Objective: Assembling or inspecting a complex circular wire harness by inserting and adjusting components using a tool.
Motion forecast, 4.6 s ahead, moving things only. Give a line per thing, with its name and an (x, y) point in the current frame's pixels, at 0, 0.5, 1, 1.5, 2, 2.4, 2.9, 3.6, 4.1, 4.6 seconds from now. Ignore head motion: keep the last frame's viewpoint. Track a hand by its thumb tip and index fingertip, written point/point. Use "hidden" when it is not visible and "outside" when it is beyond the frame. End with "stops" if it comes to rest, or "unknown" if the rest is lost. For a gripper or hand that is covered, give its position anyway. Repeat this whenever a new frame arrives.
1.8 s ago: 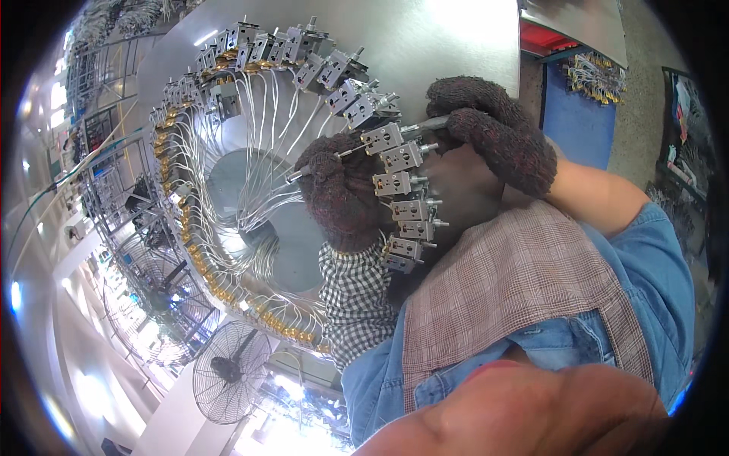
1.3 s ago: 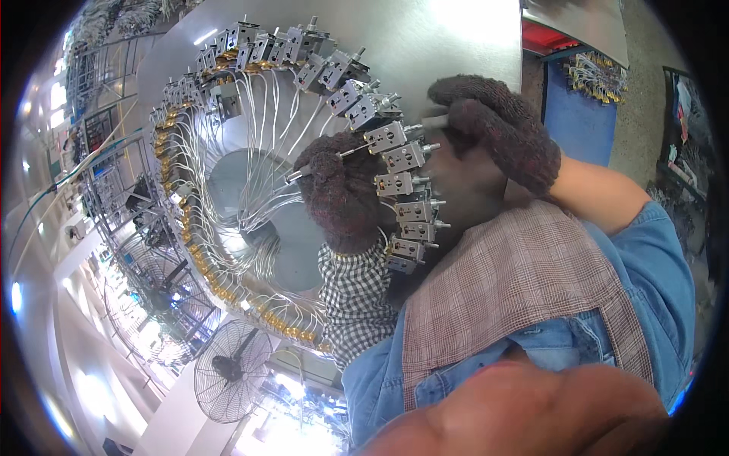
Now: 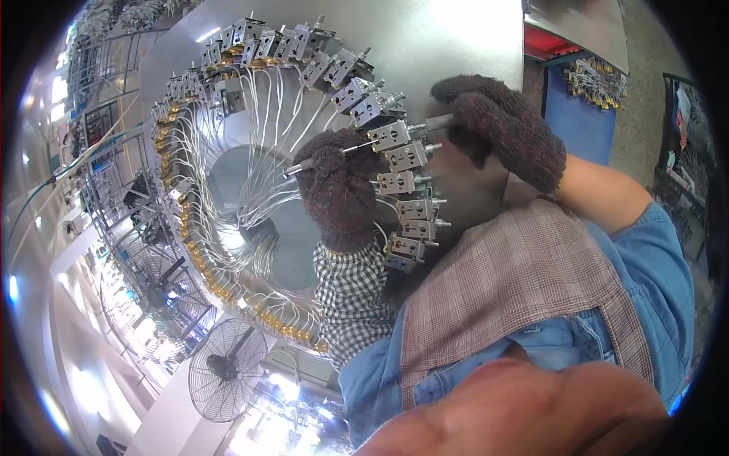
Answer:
slim metal screwdriver: (326, 158) (327, 157) (325, 158) (329, 165) (340, 185) (343, 180) stops
gray-handled adjusting tool: (451, 120) (451, 117) (452, 116) (458, 117) (470, 138) stops
left hand: (330, 156)/(330, 137) (340, 153)/(335, 136) (340, 152)/(335, 135) (331, 162)/(339, 143) (342, 187)/(347, 165) (348, 181)/(352, 159) (351, 181)/(355, 153) (365, 175)/(367, 161) (371, 174)/(377, 166) (357, 172)/(365, 163)
right hand: (464, 108)/(442, 90) (462, 103)/(441, 97) (462, 101)/(439, 89) (473, 109)/(451, 85) (484, 127)/(461, 95) (480, 150)/(457, 108) (476, 143)/(459, 107) (478, 115)/(456, 106) (479, 116)/(457, 106) (482, 139)/(460, 105)

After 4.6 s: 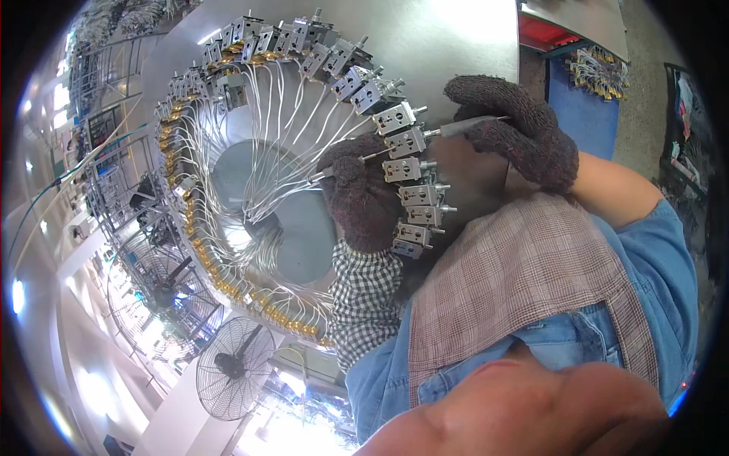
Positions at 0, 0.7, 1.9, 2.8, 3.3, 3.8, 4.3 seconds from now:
gray-handled adjusting tool: (465, 125) (465, 122) (468, 127) (467, 129) (468, 129) (467, 126) (445, 130)
left hand: (358, 159)/(366, 151) (364, 157)/(372, 148) (372, 162)/(381, 149) (350, 159)/(368, 148) (372, 162)/(381, 150) (349, 163)/(357, 144) (346, 162)/(360, 144)
right hand: (481, 122)/(457, 89) (479, 110)/(456, 91) (480, 117)/(459, 101) (485, 133)/(464, 97) (481, 125)/(460, 105) (481, 124)/(461, 85) (458, 127)/(427, 93)

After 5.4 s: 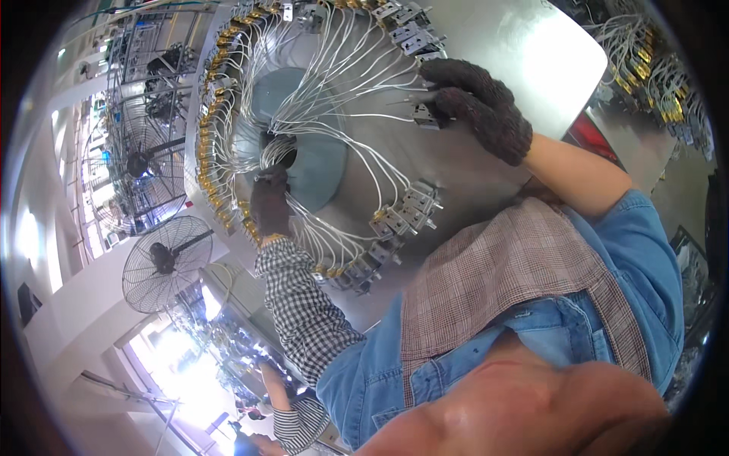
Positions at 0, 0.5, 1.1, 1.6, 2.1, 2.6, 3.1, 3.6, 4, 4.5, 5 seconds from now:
slim metal screwdriver: hidden hidden (329, 70) (377, 36) (382, 34) (380, 36) (381, 42) (383, 53) (385, 62) (383, 65) (384, 70)
gray-handled adjusting tool: (439, 98) hidden hidden outside (493, 14) (489, 15) (492, 25) (497, 37) (496, 43) (497, 46) (501, 50)
circular bundle of wired thermostats: (298, 131) (303, 102) (307, 64) (329, 43) stops
left hand: (281, 179)/(282, 176) (290, 141)/(292, 139) (331, 65)/(338, 51) (378, 35)/(383, 24) (385, 35)/(389, 23) (392, 35)/(396, 26) (388, 42)/(392, 31) (384, 51)/(392, 42) (389, 59)/(391, 49) (390, 66)/(395, 52) (390, 69)/(396, 58)
right hand: (446, 100)/(428, 76) (406, 2)/outside outside outside (506, 4)/outside (505, 13)/outside (509, 19)/outside (509, 21)/(492, 15) (508, 21)/(491, 25) (509, 26)/(491, 23) (514, 31)/(496, 24)

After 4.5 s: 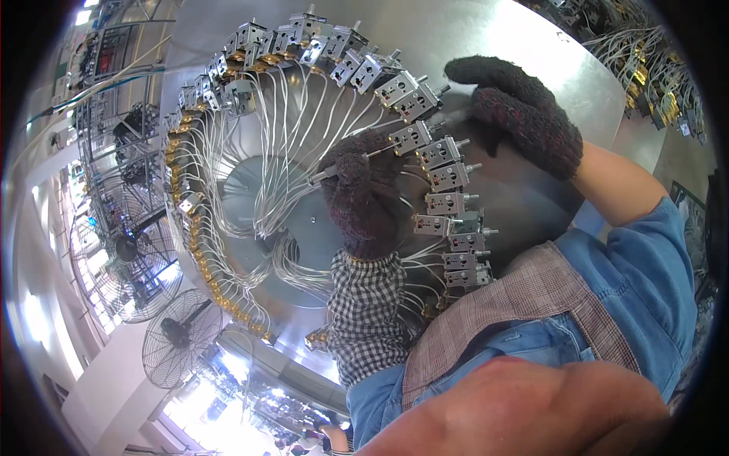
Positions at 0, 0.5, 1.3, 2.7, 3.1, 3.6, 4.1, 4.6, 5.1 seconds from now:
slim metal screwdriver: (350, 164) (351, 166) (355, 180) (363, 224) (383, 229) (384, 229) (381, 237) (372, 238) (368, 235)
gray-handled adjusting tool: (467, 113) (471, 117) (474, 131) (520, 162) (503, 182) (505, 186) (504, 194) (496, 193) (494, 194)
left hand: (358, 166)/(358, 142) (357, 166)/(361, 146) (355, 178)/(361, 157) (358, 226)/(364, 199) (376, 229)/(398, 204) (378, 229)/(396, 209) (380, 235)/(391, 214) (375, 236)/(386, 215) (361, 239)/(368, 213)
right hand: (478, 90)/(456, 78) (486, 95)/(461, 80) (490, 111)/(463, 87) (533, 156)/(512, 113) (523, 166)/(504, 129) (526, 170)/(500, 142) (523, 168)/(498, 146) (515, 170)/(490, 146) (516, 177)/(489, 152)

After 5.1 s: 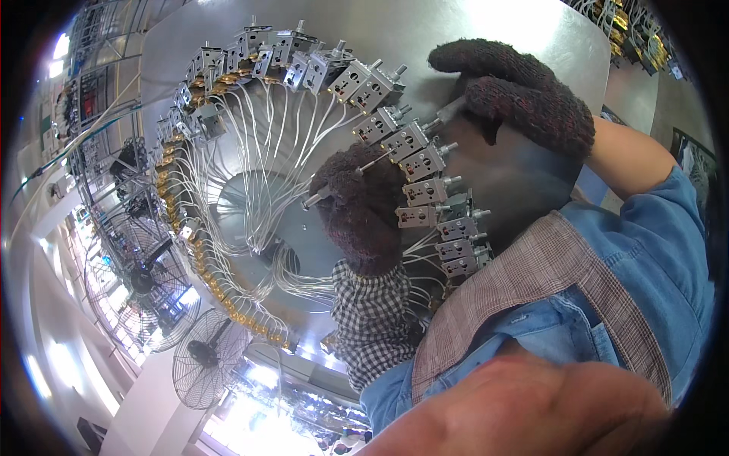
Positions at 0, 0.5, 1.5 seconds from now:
gray-handled adjusting tool: (459, 106) (457, 109) (467, 125)
left hand: (338, 183)/(342, 158) (339, 175)/(351, 152) (348, 186)/(358, 166)
right hand: (473, 80)/(443, 70) (464, 77)/(440, 73) (484, 126)/(455, 78)

